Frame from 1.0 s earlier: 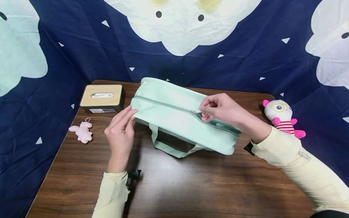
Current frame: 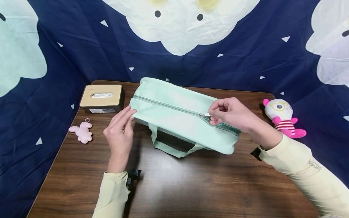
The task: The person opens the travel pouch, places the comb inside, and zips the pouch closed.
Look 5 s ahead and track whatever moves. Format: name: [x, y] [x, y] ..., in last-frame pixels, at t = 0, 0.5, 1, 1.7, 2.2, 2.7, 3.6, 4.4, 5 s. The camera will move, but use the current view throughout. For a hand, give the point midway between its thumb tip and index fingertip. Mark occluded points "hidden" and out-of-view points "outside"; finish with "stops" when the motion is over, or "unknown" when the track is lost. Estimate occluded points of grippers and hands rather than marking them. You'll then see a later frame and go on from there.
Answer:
right hand: [205, 114] [211, 116] [218, 119] [227, 123] [232, 125] [237, 127] [244, 133] [242, 134] [236, 133]

